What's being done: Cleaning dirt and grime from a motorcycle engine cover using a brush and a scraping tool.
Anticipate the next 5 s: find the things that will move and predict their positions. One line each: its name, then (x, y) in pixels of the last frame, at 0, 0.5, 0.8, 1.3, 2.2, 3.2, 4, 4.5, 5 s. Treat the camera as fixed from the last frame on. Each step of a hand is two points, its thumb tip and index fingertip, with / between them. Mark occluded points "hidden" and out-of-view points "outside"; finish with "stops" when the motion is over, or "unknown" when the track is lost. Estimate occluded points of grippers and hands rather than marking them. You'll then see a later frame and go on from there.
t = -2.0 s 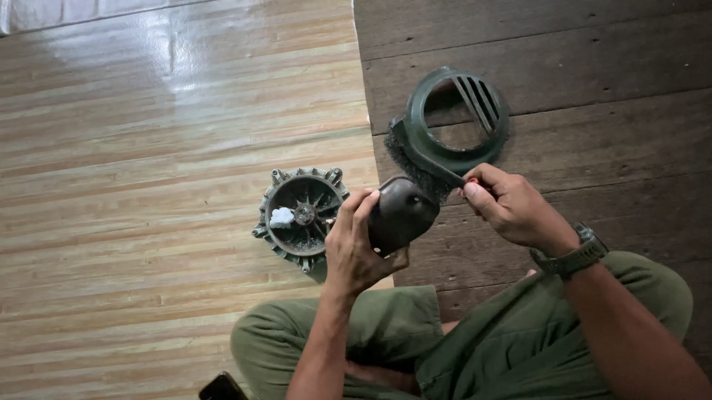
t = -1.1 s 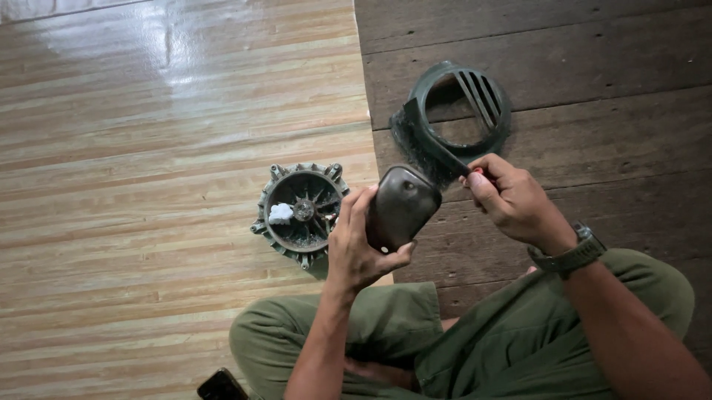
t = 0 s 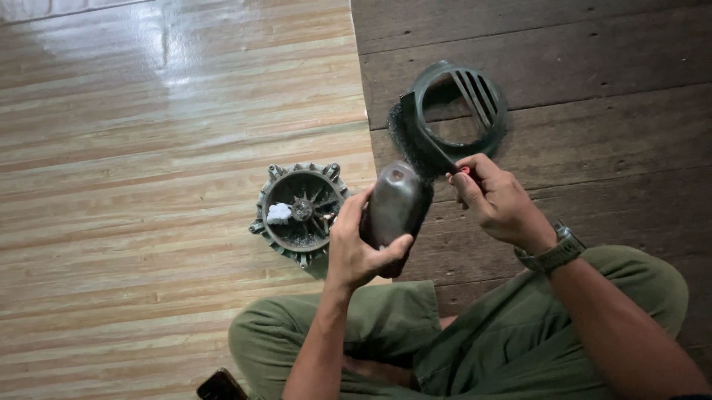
dark metal engine cover: (397, 214) (393, 230) (390, 228) (388, 230) (392, 229) (390, 228) (390, 229) (388, 226) (389, 222)
wire brush with red and black handle: (428, 149) (410, 166) (399, 187) (403, 179) (405, 193) (406, 211) (404, 205) (400, 217) (410, 194)
left hand: (415, 238)/(376, 184) (387, 212)/(389, 202) (382, 208)/(387, 203) (386, 210)/(387, 203) (387, 213)/(385, 205) (386, 217)/(383, 203) (386, 217)/(381, 202) (384, 220)/(377, 200) (385, 207)/(376, 199)
right hand: (459, 175)/(449, 177) (436, 198)/(439, 183) (428, 211)/(426, 201) (433, 209)/(432, 195) (436, 213)/(434, 208) (436, 224)/(432, 217) (430, 218)/(429, 215) (431, 232)/(428, 222) (431, 211)/(429, 208)

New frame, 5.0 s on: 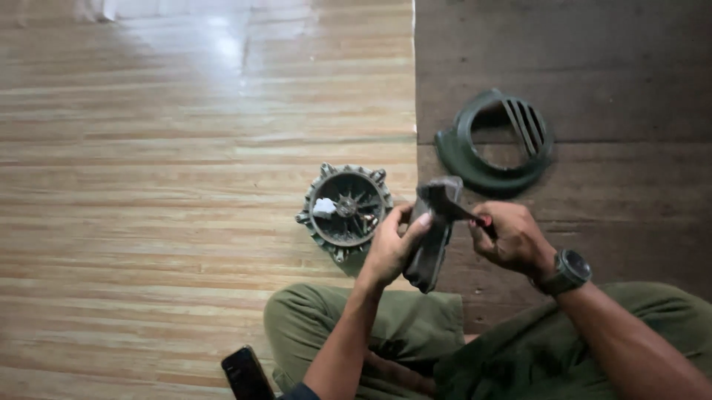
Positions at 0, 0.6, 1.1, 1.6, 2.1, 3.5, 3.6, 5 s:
dark metal engine cover: (432, 233) (425, 221) (420, 206) (421, 204) (424, 214) (426, 211) (427, 210) (425, 204)
wire brush with red and black handle: (456, 209) (440, 207) (434, 194) (428, 196) (430, 211) (434, 222) (435, 217) (428, 232)
left hand: (430, 218)/(421, 210) (426, 213)/(402, 194) (419, 199)/(400, 179) (422, 199)/(410, 177) (426, 212)/(412, 186) (428, 196)/(416, 181) (428, 196)/(414, 180) (429, 194)/(411, 170)
right hand: (476, 228)/(474, 225) (465, 218)/(464, 216) (465, 213)/(469, 208) (461, 223)/(461, 210) (468, 230)/(464, 220) (471, 229)/(467, 226) (474, 226)/(471, 226) (474, 235)/(468, 229)

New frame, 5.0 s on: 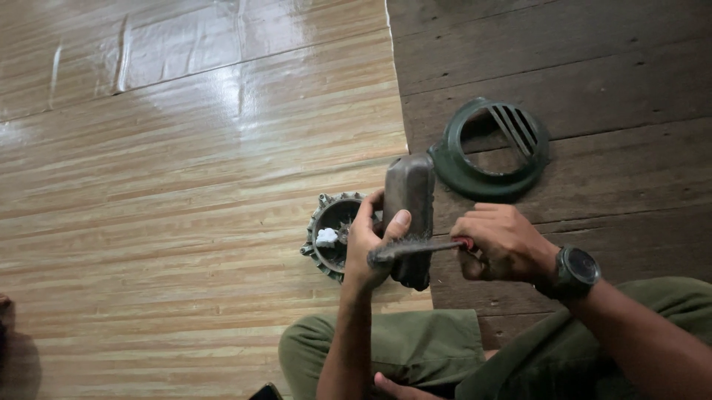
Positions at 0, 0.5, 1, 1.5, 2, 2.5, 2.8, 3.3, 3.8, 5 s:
dark metal engine cover: (409, 220) (415, 226) (415, 229) (415, 231) (417, 223) (421, 229) (425, 234) (417, 222) (415, 218) (399, 223)
wire brush with red and black handle: (416, 248) (442, 204) (441, 195) (446, 181) (489, 138) (455, 167) (455, 163) (461, 166) (469, 162) (437, 178)
left hand: (408, 209)/(394, 189) (412, 222)/(399, 192) (417, 227)/(398, 194) (421, 229)/(398, 193) (430, 245)/(397, 192) (421, 242)/(399, 187) (435, 252)/(414, 195) (434, 250)/(396, 189) (432, 254)/(393, 187) (407, 264)/(381, 193)
right hand: (463, 247)/(456, 241) (473, 217)/(467, 217) (470, 219)/(474, 218) (474, 205)/(475, 208) (493, 181)/(489, 186) (481, 207)/(476, 206) (479, 206)/(474, 205) (490, 207)/(484, 211) (493, 205)/(488, 216) (471, 215)/(474, 228)

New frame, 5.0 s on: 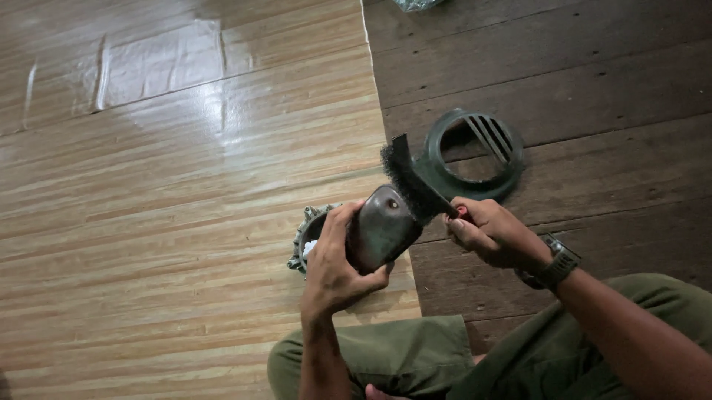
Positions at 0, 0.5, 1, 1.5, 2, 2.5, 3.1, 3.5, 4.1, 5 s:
dark metal engine cover: (383, 230) (353, 232) (277, 274) (293, 268) (347, 256) (367, 245) (388, 233) stops
wire brush with red and black handle: (418, 186) (392, 172) (365, 196) (366, 197) (416, 179) (434, 168) (410, 191) (415, 188) (415, 197) (416, 197)
round finned metal housing: (329, 244) (329, 244) (329, 244) (324, 246) (380, 232) (399, 229) stops
left hand: (392, 270)/(364, 201) (359, 277)/(336, 204) (278, 261)/(272, 262) (294, 255)/(286, 258) (356, 247)/(335, 238) (382, 260)/(347, 226) (397, 267)/(369, 209) stops
right hand: (452, 220)/(455, 233) (420, 212)/(430, 227) (375, 221)/(376, 233) (374, 223)/(370, 237) (420, 208)/(421, 221) (443, 203)/(445, 215) (441, 220)/(451, 237) (446, 217)/(457, 235) (450, 223)/(461, 242) (452, 216)/(448, 224)

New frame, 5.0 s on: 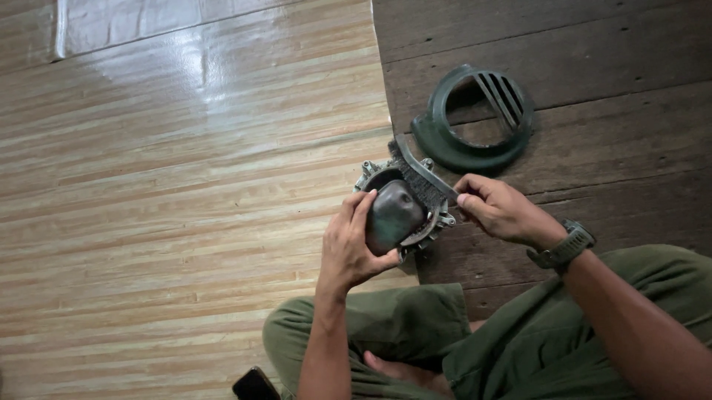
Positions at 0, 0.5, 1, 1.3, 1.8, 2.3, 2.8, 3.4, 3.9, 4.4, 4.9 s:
dark metal engine cover: (394, 217) (394, 217) (392, 218) (392, 217) (394, 219) (399, 224) (399, 227) (395, 228) (394, 230) stops
left hand: (398, 254)/(377, 190) (399, 255)/(377, 190) (395, 255)/(373, 189) (395, 256)/(373, 190) (395, 258)/(376, 190) (398, 264)/(385, 195) (397, 265)/(386, 199) (392, 268)/(384, 201) (391, 269)/(383, 203) stops
right hand: (463, 197)/(457, 206) (463, 198)/(461, 212) (462, 201)/(462, 217) (459, 201)/(461, 218) (452, 199)/(446, 205) (454, 196)/(447, 202) (456, 201)/(449, 207) (453, 207)/(445, 213) (450, 209)/(446, 218) (449, 203)/(446, 213) (449, 202)/(442, 208)

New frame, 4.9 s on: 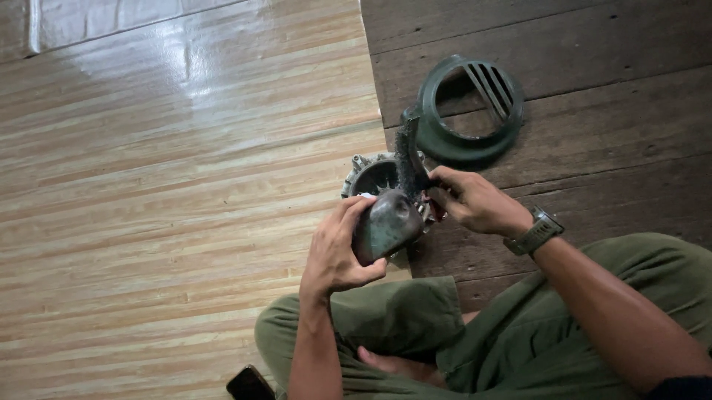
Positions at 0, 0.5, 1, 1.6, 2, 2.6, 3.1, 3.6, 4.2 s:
left hand: (384, 264)/(377, 197) (386, 265)/(379, 197) (391, 266)/(391, 201) (381, 260)/(382, 197) (383, 260)/(384, 197) (381, 260)/(379, 197) (383, 261)/(382, 196) stops

